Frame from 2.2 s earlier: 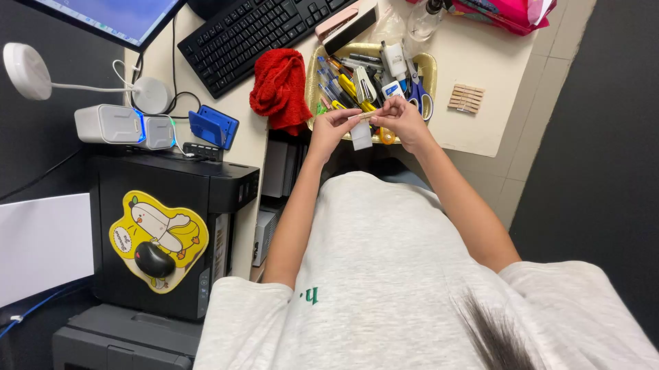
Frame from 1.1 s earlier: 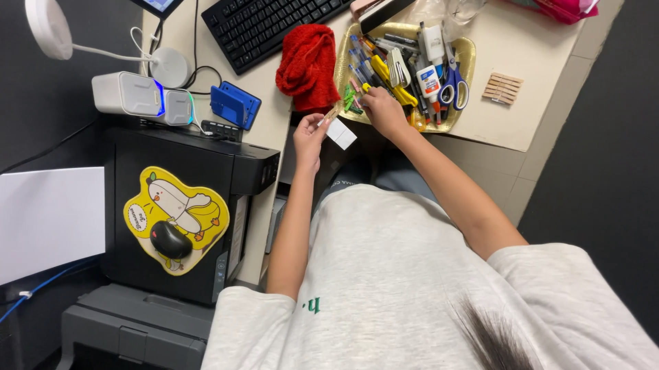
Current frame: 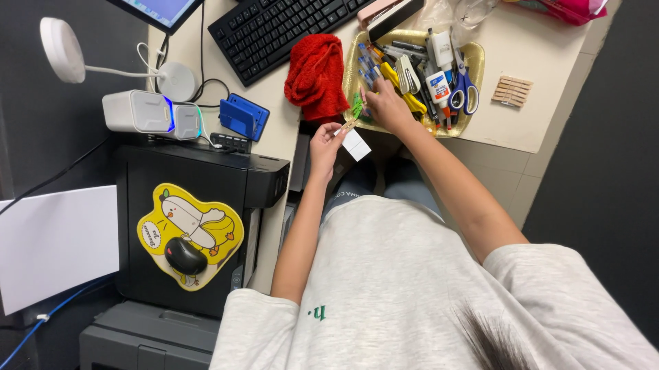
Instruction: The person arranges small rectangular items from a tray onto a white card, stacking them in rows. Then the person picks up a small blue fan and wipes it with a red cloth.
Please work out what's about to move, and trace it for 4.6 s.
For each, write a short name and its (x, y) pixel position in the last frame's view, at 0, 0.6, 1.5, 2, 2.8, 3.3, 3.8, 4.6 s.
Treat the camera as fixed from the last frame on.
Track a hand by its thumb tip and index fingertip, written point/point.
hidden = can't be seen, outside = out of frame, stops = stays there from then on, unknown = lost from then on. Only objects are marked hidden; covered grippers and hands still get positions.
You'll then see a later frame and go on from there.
small white card: (354, 144) (356, 142) (362, 144) (380, 139) (383, 133) (386, 130) (390, 133) (393, 135)
wooden mini clothespin: (347, 126) (351, 122) (359, 123) (384, 114) (390, 108) (395, 105) (402, 109) (404, 113)
wooden mini clothespin: hidden hidden (369, 117) (387, 120) (392, 114) (396, 111) (402, 113) (404, 118)
left hand: (344, 131)/(340, 126) (346, 127)/(343, 122) (355, 128)/(357, 123) (385, 124)/(383, 122) (393, 121)/(394, 112) (389, 117)/(388, 99) (394, 120)/(394, 102) (394, 126)/(396, 102)
right hand: (370, 107)/(367, 98) (373, 106)/(372, 100) (375, 123)/(374, 118) (390, 131)/(392, 123) (402, 121)/(392, 126) (416, 121)/(414, 124) stops

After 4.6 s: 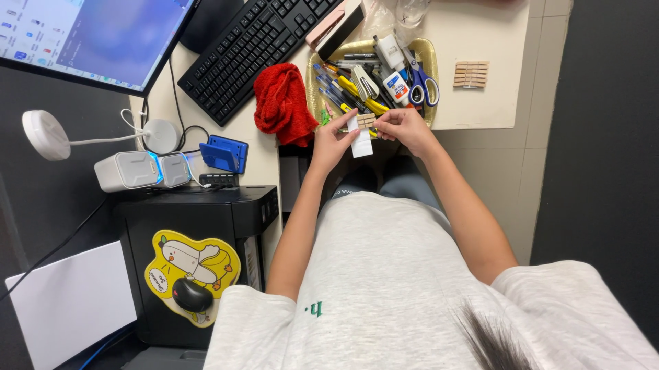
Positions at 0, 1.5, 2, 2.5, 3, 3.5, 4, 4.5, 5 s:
small white card: (360, 140) (314, 147) (318, 144) (332, 135) (340, 133) (345, 133) (349, 133) stops
wooden mini clothespin: (366, 116) (307, 125) (311, 123) (329, 114) (335, 109) (339, 111) (344, 109) stops
wooden mini clothespin: (367, 121) (310, 129) (314, 126) (332, 117) (337, 113) (342, 114) (347, 113) stops
wooden mini clothespin: (368, 126) (313, 132) (317, 129) (334, 119) (340, 117) (344, 118) (349, 117) stops
left hand: (359, 131)/(356, 108) (308, 135)/(300, 123) (311, 133)/(304, 120) (328, 123)/(320, 109) (335, 124)/(326, 106) (340, 127)/(329, 109) (343, 126)/(333, 106) stops
right hand: (376, 123)/(375, 127) (328, 110)/(328, 104) (334, 118)/(336, 112) (354, 108)/(358, 101) (358, 113)/(368, 107) (362, 116)/(375, 110) (362, 116)/(377, 110) (364, 115)/(378, 111) (361, 118)/(370, 112)

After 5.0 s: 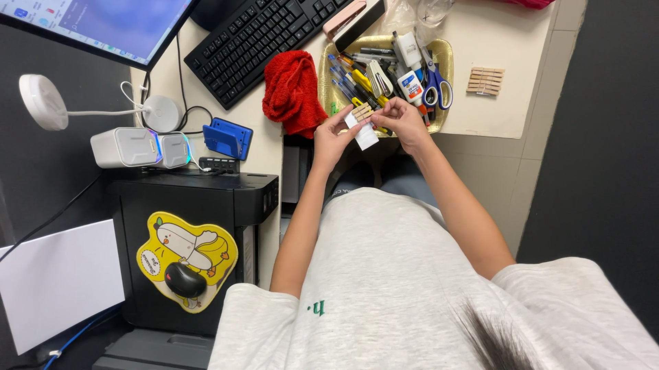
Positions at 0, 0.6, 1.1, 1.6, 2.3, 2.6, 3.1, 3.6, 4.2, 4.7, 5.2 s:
small white card: (364, 133) (317, 135) (318, 140) (333, 131) (349, 134) (351, 133) (351, 132) (350, 130) (350, 129) (352, 123) (357, 124)
wooden mini clothespin: (360, 108) (305, 113) (307, 119) (323, 107) (340, 107) (342, 106) (341, 105) (340, 105) (340, 103) (339, 99) (344, 100)
wooden mini clothespin: (362, 112) (308, 116) (310, 121) (326, 110) (344, 110) (345, 109) (344, 108) (343, 107) (343, 105) (343, 102) (348, 103)
wooden mini clothespin: (364, 116) (311, 119) (314, 124) (330, 113) (347, 113) (348, 112) (347, 110) (346, 109) (346, 108) (346, 105) (352, 106)
pink mini clothespin: (367, 120) (315, 121) (317, 125) (333, 116) hidden hidden hidden hidden hidden (348, 108) (354, 109)
left hand: (359, 126)/(350, 105) (310, 127)/(300, 114) (311, 132)/(302, 119) (328, 121)/(319, 106) (344, 121)/(341, 116) (343, 119)/(342, 115) (344, 117)/(341, 115) (343, 115)/(341, 113) (342, 114)/(340, 112) (340, 114)/(340, 109) (347, 118)/(347, 112)
right hand: (374, 117)/(385, 111) (343, 115)/(339, 110) (341, 113)/(342, 106) (354, 112)/(348, 108) (358, 115)/(357, 115) (357, 114)/(356, 113) (356, 116)/(354, 112) (353, 119)/(352, 112) (354, 125)/(352, 114) (361, 112)/(361, 101) (380, 98)/(377, 97)

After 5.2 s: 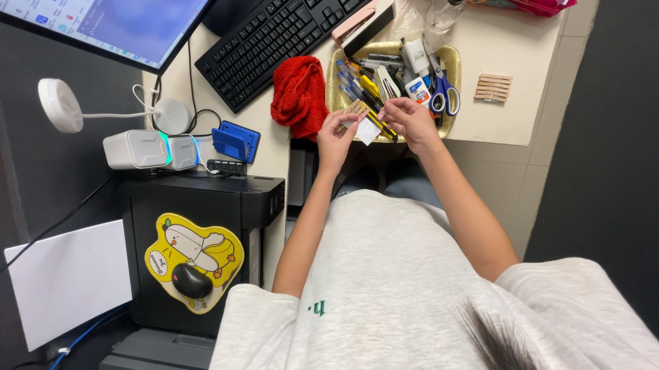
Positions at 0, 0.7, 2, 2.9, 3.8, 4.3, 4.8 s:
wooden mini clothespin: (353, 105) (361, 105) (363, 109) (364, 108) (369, 104) stops
wooden mini clothespin: (357, 108) (364, 108) (366, 112) (367, 112) (371, 108) stops
wooden mini clothespin: (360, 111) (367, 111) (369, 115) (370, 115) (373, 112) stops
pink mini clothespin: (362, 114) (370, 115) hidden (372, 120) (375, 116) stops
left hand: (356, 123)/(356, 117) (370, 128)/(364, 116) (367, 125)/(363, 119) (363, 127)/(363, 119) (369, 128)/(368, 112) stops
right hand: (389, 104)/(386, 103) (382, 110)/(381, 109) (383, 114)/(380, 115) (390, 118)/(402, 113) stops

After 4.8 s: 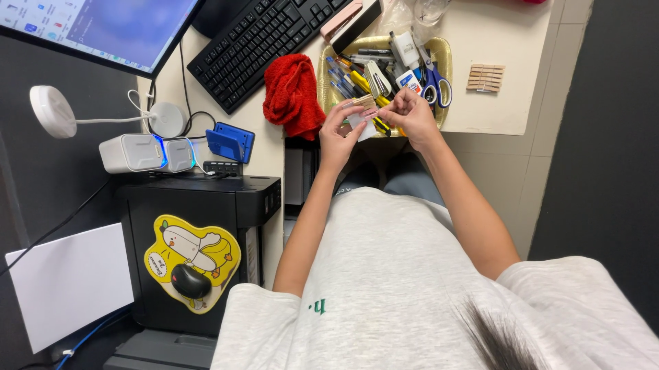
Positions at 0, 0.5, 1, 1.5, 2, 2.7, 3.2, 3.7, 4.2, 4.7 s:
small white card: (362, 126) (363, 128) (354, 135) (317, 144) (317, 146) (347, 133) (359, 134) (351, 134) (343, 130) (340, 127)
wooden mini clothespin: (364, 99) (365, 99) (351, 108) (307, 120) (307, 123) (343, 111) (350, 110) (341, 110) stops
wooden mini clothespin: (366, 102) (367, 103) (354, 112) (310, 123) (309, 125) (345, 113) (353, 113) (344, 112) stops
wooden mini clothespin: (368, 106) (369, 107) (356, 116) (312, 127) (312, 129) (347, 116) (354, 114) (347, 113) stops
pink mini clothespin: (369, 111) (370, 112) (357, 120) (315, 129) (314, 131) hidden hidden hidden (346, 116) (346, 114)
pink mini clothespin: (372, 116) (371, 117) (359, 125) (317, 133) (317, 135) hidden hidden hidden (348, 120) (348, 118)
left hand: (365, 123)/(361, 107) (365, 124)/(362, 108) (354, 127)/(348, 114) (314, 137)/(306, 126) (315, 138)/(306, 127) (352, 124)/(347, 118) (358, 122)/(353, 118) (345, 122)/(345, 118) (344, 127)/(340, 113) (346, 124)/(342, 117)
right hand: (381, 111)/(399, 106) (380, 113)/(397, 108) (375, 118)/(378, 115) (350, 117)/(346, 113) (345, 118)/(342, 116) (361, 111)/(358, 113) (369, 117)/(364, 114) (361, 117)/(357, 110) (371, 118)/(368, 115) (363, 111)/(358, 113)

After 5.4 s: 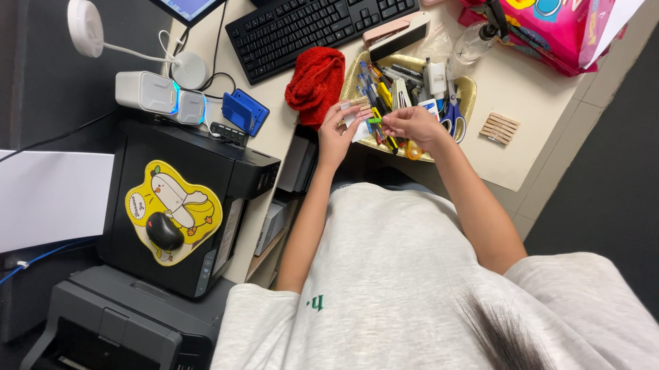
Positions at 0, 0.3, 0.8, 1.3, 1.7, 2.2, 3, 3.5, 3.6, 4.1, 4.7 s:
small white card: (358, 125) (360, 130) (365, 129) (362, 131) (336, 136) (326, 144) (338, 132) (338, 130) (338, 130) (334, 131) (323, 135)
wooden mini clothespin: (359, 100) (364, 104) (370, 104) (365, 107) (330, 114) (319, 122) (331, 110) (329, 107) (329, 107) (325, 111) (314, 115)
wooden mini clothespin: (361, 103) (366, 107) (372, 108) (368, 111) (332, 117) (321, 125) (333, 113) (332, 109) (332, 110) (329, 113) (317, 117)
wooden mini clothespin: (364, 107) (368, 111) (373, 113) (370, 115) (334, 120) (324, 127) (337, 116) (336, 112) (336, 113) (332, 115) (321, 120)
pink mini clothespin: (364, 112) (369, 116) (374, 118) (371, 119) (337, 122) (326, 130) (340, 119) (339, 116) (339, 116) (335, 119) (324, 122)
pink mini clothespin: (366, 116) (370, 121) (375, 122) (372, 123) (340, 125) (329, 133) (342, 122) (342, 119) (342, 119) (338, 121) (328, 124)
green mini clothespin: (375, 120) (377, 125) (376, 127) (372, 128) (343, 129) (332, 136) (346, 125) (345, 122) (345, 122) (343, 124) (331, 127)
green mini clothespin: hidden hidden hidden hidden hidden hidden (350, 128) (350, 126) (350, 126) (346, 126) (334, 129)
left hand: (359, 120)/(359, 108) (363, 128)/(364, 112) (368, 131)/(369, 113) (366, 133)/(365, 115) (337, 134)/(331, 121) (327, 142)/(318, 127) (340, 130)/(332, 115) (341, 130)/(331, 114) (341, 130)/(331, 114) (341, 134)/(329, 117) (331, 138)/(316, 121)
right hand: (387, 118)/(383, 121) (386, 123)/(386, 127) (384, 125)/(384, 127) (380, 125)/(380, 129) (373, 118)/(373, 115) (352, 123)/(349, 117) (360, 122)/(361, 121) (358, 121)/(358, 120) (358, 122)/(358, 121) (358, 118)/(354, 117) (345, 114)/(350, 101)

